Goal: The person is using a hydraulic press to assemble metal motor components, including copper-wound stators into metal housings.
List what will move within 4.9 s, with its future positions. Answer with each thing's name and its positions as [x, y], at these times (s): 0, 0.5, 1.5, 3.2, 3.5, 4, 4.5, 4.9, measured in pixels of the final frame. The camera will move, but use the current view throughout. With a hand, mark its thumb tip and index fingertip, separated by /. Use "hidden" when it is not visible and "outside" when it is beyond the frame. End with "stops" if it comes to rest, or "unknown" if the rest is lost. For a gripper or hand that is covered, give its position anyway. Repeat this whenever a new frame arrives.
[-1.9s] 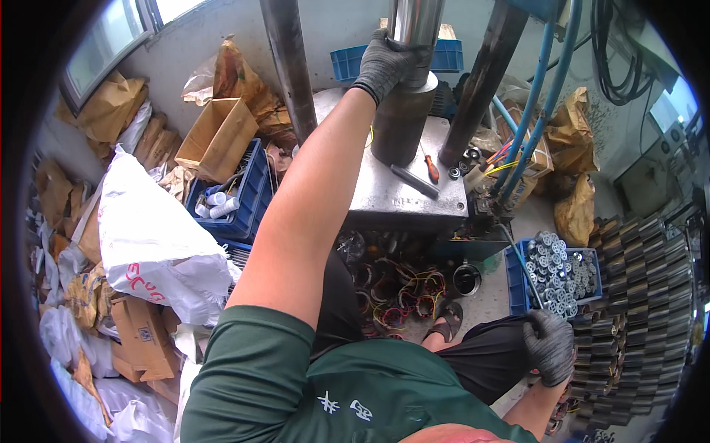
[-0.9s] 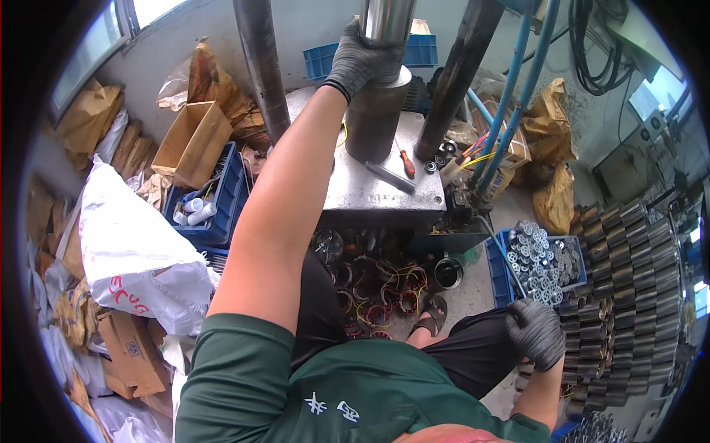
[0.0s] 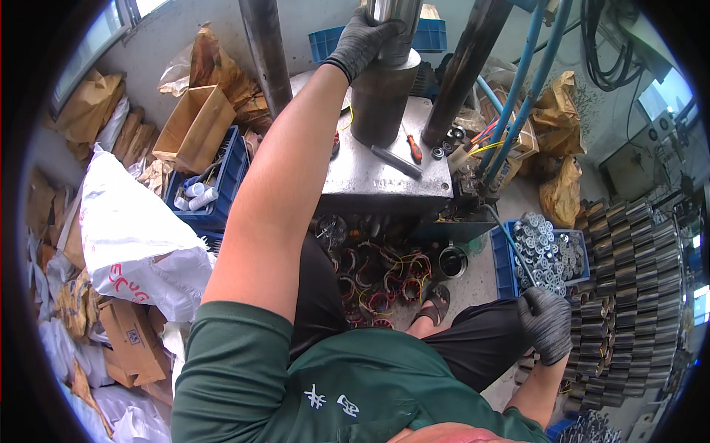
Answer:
shiny steel motor housing: [396, 9] [396, 15] [396, 18] hidden hidden [397, 22] [393, 18] [347, 114]
dull grey metal press sleeve: [394, 48] [394, 48] [396, 48] [396, 47] [396, 47] [395, 50] [396, 59] [379, 148]
press lever with ball knob: [516, 250] [515, 249] [516, 252] [520, 249] [518, 242] [542, 208] [545, 185] [536, 207]
left hand: [397, 26]/[386, 13] [404, 24]/[386, 15] [403, 32]/[383, 17] [401, 37]/[383, 26] [400, 37]/[380, 24] [403, 33]/[379, 11] [420, 36]/[395, 16] [375, 126]/[349, 104]
right hand: [522, 301]/[526, 299] [520, 302]/[524, 294] [526, 316]/[522, 306] [532, 303]/[527, 290] [537, 293]/[533, 278] [588, 167]/[592, 154] [570, 117]/[586, 102] [580, 169]/[594, 145]

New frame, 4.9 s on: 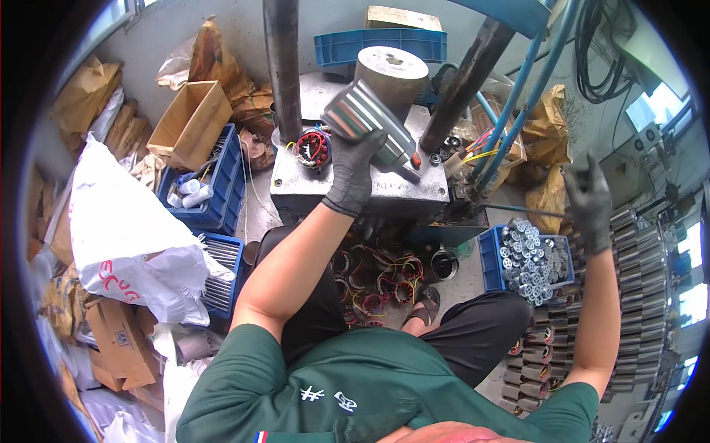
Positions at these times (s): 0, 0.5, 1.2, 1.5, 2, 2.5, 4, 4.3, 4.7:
shiny steel motor housing: [358, 117] [356, 126] [340, 121] [297, 109] [348, 113] [403, 139] [480, 370] [493, 367] [500, 365]
dull grey metal press sleeve: [394, 152] [386, 152] [376, 156] [394, 155] [418, 48] [402, 48] stops
press lever with ball knob: [529, 212] [525, 245] stops
copper-wound stator with wire leads: [314, 147] [314, 147] [314, 147] [314, 147] [314, 147] [314, 147] [289, 139] [283, 133] [290, 136]
left hand: [386, 130]/[360, 108] [374, 132]/[366, 122] [349, 121]/[338, 114] [300, 109]/[301, 103] [369, 125]/[343, 107] [397, 148]/[390, 109] [354, 163]/[355, 153] [348, 160]/[347, 150] [354, 166]/[353, 153]
right hand: [570, 177]/[583, 155] [450, 222]/[455, 180] [386, 179]/[401, 131] [410, 175]/[419, 140] [397, 68]/[431, 49] [431, 131]/[420, 125] [486, 367]/[480, 369] [492, 367]/[492, 367] [499, 363]/[494, 361]

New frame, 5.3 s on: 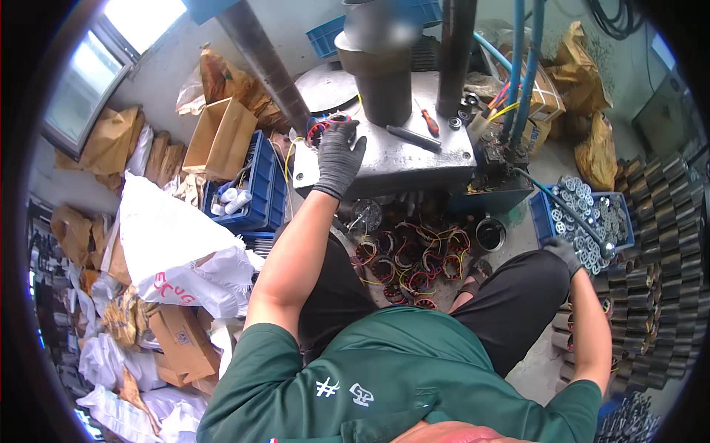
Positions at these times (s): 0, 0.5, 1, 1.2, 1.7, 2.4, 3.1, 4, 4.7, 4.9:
copper-wound stator with wire leads: [323, 132] [293, 142] [397, 149] [418, 148] [449, 143] [430, 173] [433, 169] [432, 173] [458, 111] [407, 18]
left hand: [362, 140]/[357, 124] [338, 145]/[309, 115] [438, 184]/[428, 128] [446, 188]/[433, 131] [419, 152]/[423, 144] [426, 169]/[436, 158] [434, 168]/[430, 152] [432, 174]/[425, 150] [469, 151]/[429, 81] [428, 42]/[400, 8]
right hand: [544, 248]/[544, 245] [440, 227]/[435, 207] [430, 162]/[430, 144] [455, 146]/[441, 139] [484, 135]/[456, 129] [447, 156]/[434, 155] [440, 176]/[433, 157] [443, 154]/[424, 155] [496, 128]/[470, 111] [468, 135]/[452, 124]

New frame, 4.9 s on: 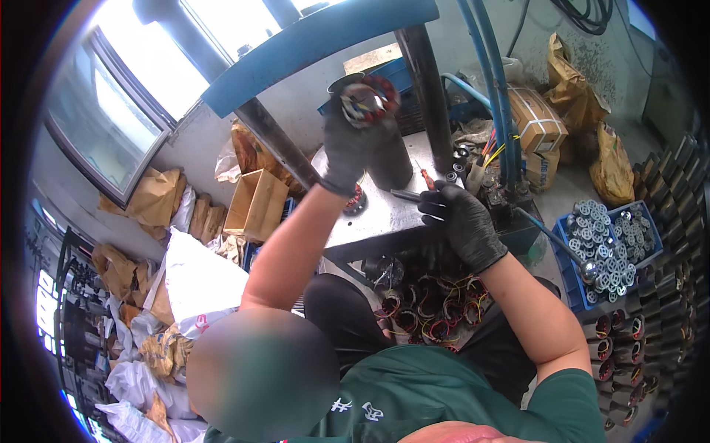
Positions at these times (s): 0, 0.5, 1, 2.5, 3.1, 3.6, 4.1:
press lever with ball knob: [551, 236] [551, 236] [551, 236] [551, 236] [551, 236] [541, 232] [539, 175]
copper-wound stator with wire leads: [368, 101] [345, 70] [342, 75] hidden hidden [347, 71] [347, 71]
shiny steel motor housing: hidden hidden hidden [338, 300] [325, 291] [295, 246] [293, 161]
left hand: [395, 114]/[366, 89] [358, 76]/[343, 72] [357, 79]/[342, 76] [351, 310]/[341, 304] [311, 297]/[314, 300] [269, 252]/[293, 234] [285, 161]/[302, 150]
right hand: [446, 189]/[434, 181] [425, 209]/[419, 194] [423, 215]/[416, 208] [463, 268]/[464, 232] [477, 245]/[465, 221] [589, 236]/[592, 213] [557, 83]/[565, 71]

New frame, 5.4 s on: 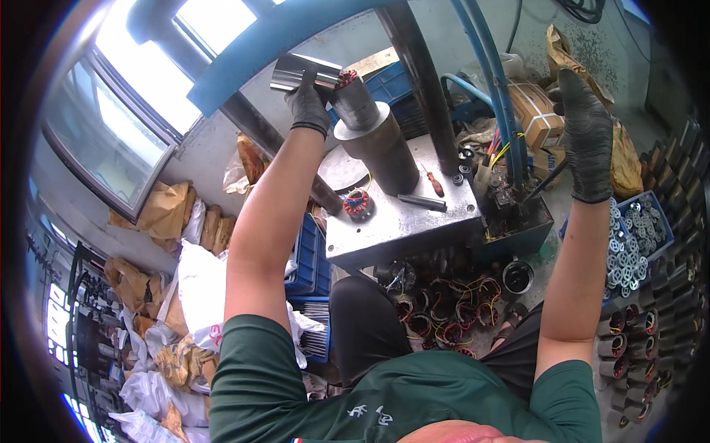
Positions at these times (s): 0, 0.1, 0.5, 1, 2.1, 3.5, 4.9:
press lever with ball knob: [550, 177] [551, 177] [542, 182] [532, 190] [523, 253] [515, 185] [522, 249]
shiny steel motor housing: [306, 76] [308, 71] [326, 58] [334, 59] [348, 71] [347, 69] [356, 87]
left hand: [312, 67]/[303, 71] [317, 64]/[309, 67] [343, 54]/[322, 55] [361, 78]/[332, 73] [372, 89]/[352, 83] [370, 85]/[350, 79] [356, 85]/[343, 87]
right hand: [550, 89]/[553, 75] [549, 92]/[553, 74] [550, 105]/[551, 102] [555, 140]/[553, 129] [557, 303]/[565, 303] [560, 104]/[558, 98] [558, 299]/[567, 299]

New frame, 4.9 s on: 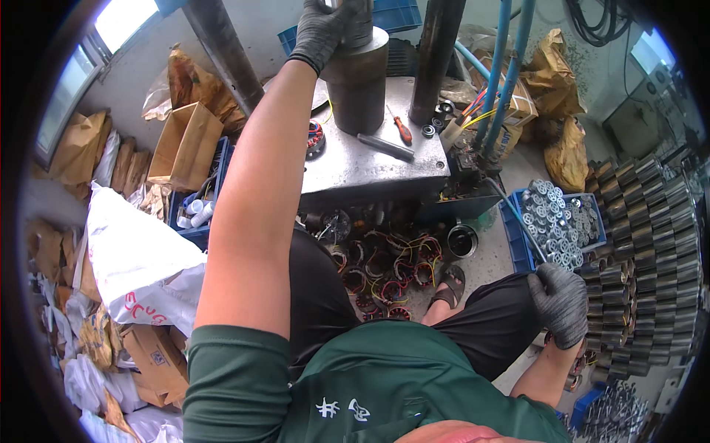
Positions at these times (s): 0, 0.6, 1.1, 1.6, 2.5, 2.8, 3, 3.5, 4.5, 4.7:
press lever with ball knob: [521, 226] [522, 226] [521, 218] [524, 229] [523, 220] [523, 220] [525, 227] [524, 216] [545, 147] [546, 149]
left hand: [353, 1]/outside [360, 8]/outside [362, 4]/outside [363, 7]/outside [367, 13]/[341, 8] [366, 14]/[339, 9] [367, 14]/[339, 9] [367, 14]/[341, 10] [369, 23]/outside [371, 24]/[333, 3]
right hand: [533, 277]/[540, 279] [534, 276]/[541, 280] [541, 274]/[539, 256] [536, 284]/[531, 272] [548, 269]/[542, 254] [545, 271]/[540, 255] [541, 278]/[536, 262] [549, 266]/[545, 248] [552, 70]/[580, 46] [557, 70]/[579, 62]

